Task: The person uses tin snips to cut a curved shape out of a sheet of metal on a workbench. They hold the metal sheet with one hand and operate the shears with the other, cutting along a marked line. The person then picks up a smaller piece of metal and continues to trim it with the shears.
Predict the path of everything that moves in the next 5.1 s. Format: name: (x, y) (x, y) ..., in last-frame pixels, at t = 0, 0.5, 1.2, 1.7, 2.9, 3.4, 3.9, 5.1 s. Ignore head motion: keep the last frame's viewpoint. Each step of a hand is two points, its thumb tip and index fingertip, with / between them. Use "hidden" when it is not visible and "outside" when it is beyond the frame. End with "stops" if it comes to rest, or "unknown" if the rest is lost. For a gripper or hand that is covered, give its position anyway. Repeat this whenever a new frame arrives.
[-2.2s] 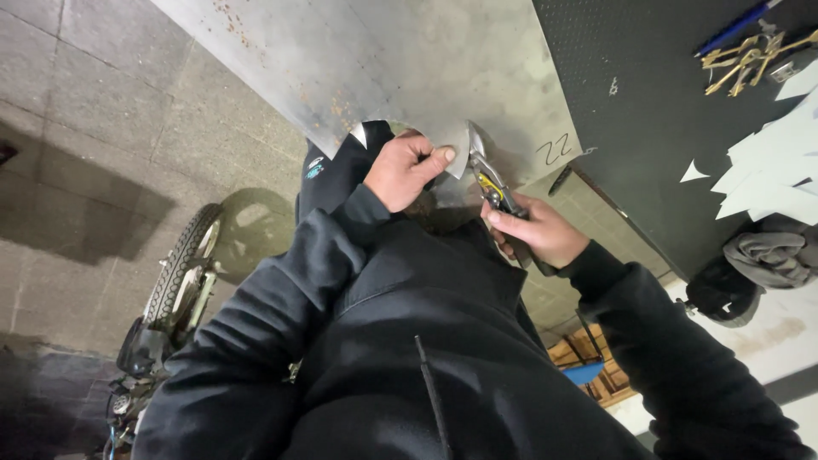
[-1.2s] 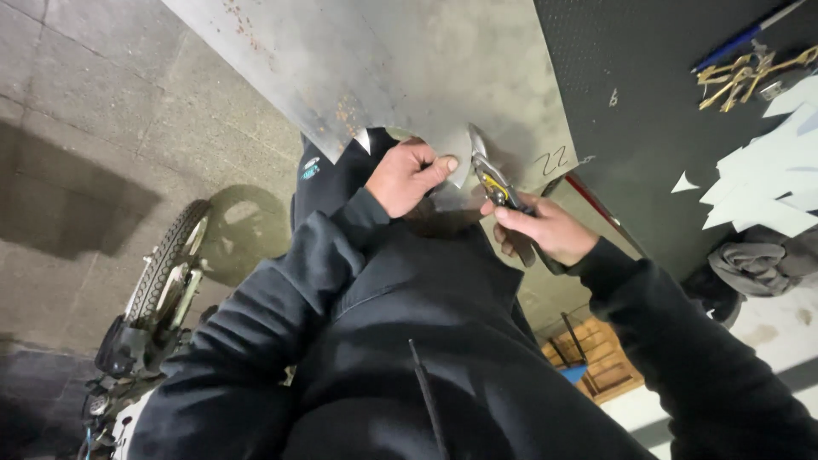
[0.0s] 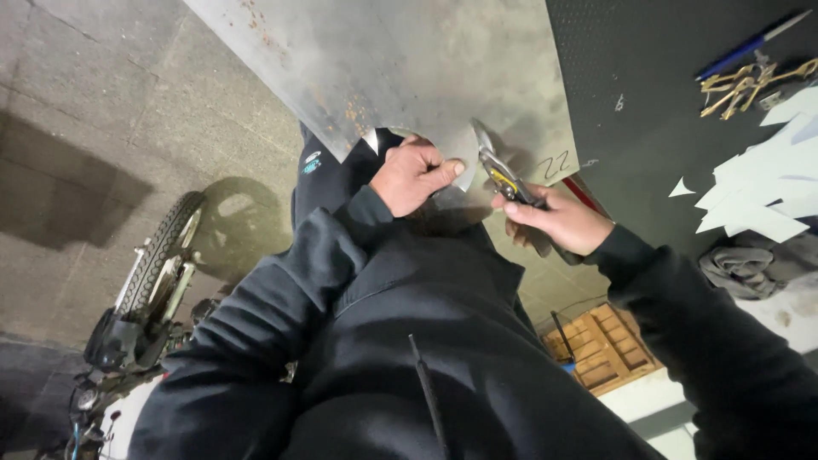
tin snips with black and yellow handles: (505, 183) (511, 183) (513, 171) (515, 171) (517, 161) (519, 155) (522, 156) (530, 137)
large rust-spotted metal sheet: (418, 77) (419, 76) (418, 73) (421, 76) (420, 70) (419, 70) (423, 74) (430, 64)
left hand: (460, 172)/(431, 182) (461, 172)/(430, 182) (463, 175)/(441, 185) (465, 175)/(447, 187) (466, 179)/(453, 192) (466, 181)/(457, 190) (456, 138)/(447, 170) (464, 142)/(454, 173)
right hand: (510, 210)/(496, 210) (507, 212)/(506, 215) (519, 206)/(519, 208) (519, 204)/(518, 208) (524, 196)/(525, 203) (524, 195)/(544, 196) (530, 191)/(547, 194) (538, 180)/(571, 180)

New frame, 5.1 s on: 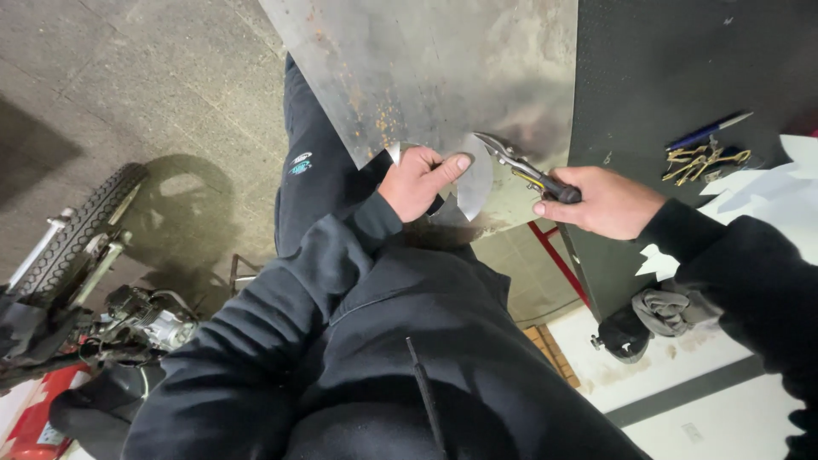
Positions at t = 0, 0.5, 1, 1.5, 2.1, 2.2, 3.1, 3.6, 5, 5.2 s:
tin snips with black and yellow handles: (527, 170) (526, 165) (534, 157) (538, 156) (536, 157) (534, 155) (537, 150) (533, 146) (544, 144) (548, 143)
large rust-spotted metal sheet: (444, 80) (445, 76) (449, 71) (454, 71) (460, 71) (457, 71) (462, 70) (462, 69) (475, 69) (479, 67)
left hand: (466, 163)/(445, 190) (468, 162)/(450, 184) (471, 162)/(455, 182) (475, 167)/(458, 191) (478, 168)/(462, 189) (477, 168)/(462, 188) (481, 173)/(473, 193) (481, 170)/(470, 192) (490, 186)/(471, 209) (491, 186)/(477, 208)
right hand: (529, 211)/(556, 215) (531, 206)/(538, 202) (549, 201)/(568, 194) (547, 195)/(565, 186) (543, 196)/(555, 189) (545, 196)/(555, 185) (551, 190)/(565, 167) (554, 182)/(559, 163) (567, 181)/(573, 154) (573, 180)/(582, 159)

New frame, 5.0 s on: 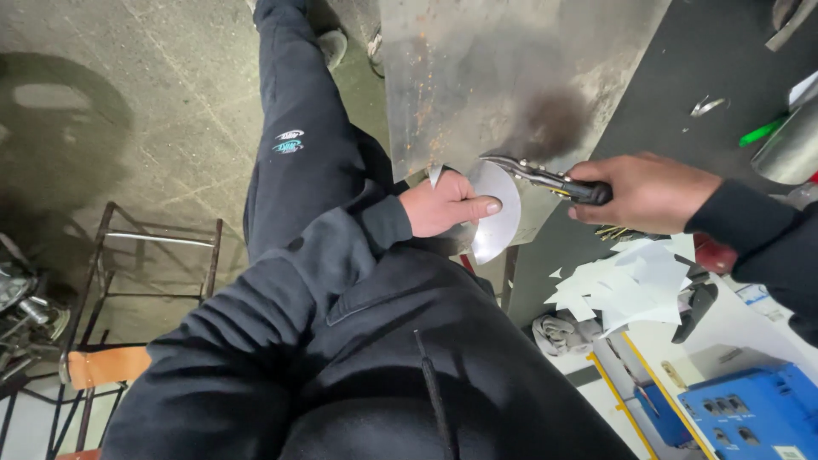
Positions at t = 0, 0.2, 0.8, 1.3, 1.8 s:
tin snips with black and yellow handles: (550, 179) (554, 179) (553, 180) (556, 167) (641, 186)
large rust-spotted metal sheet: (501, 95) (506, 94) (505, 97) (507, 86) (493, 67)
left hand: (496, 209)/(467, 226) (498, 210)/(474, 226) (498, 211)/(475, 227) (501, 208)/(487, 221) (495, 175)/(474, 194)
right hand: (568, 218)/(572, 192) (574, 218)/(581, 199) (570, 217)/(576, 191) (585, 207)/(593, 194) (633, 235)/(646, 165)

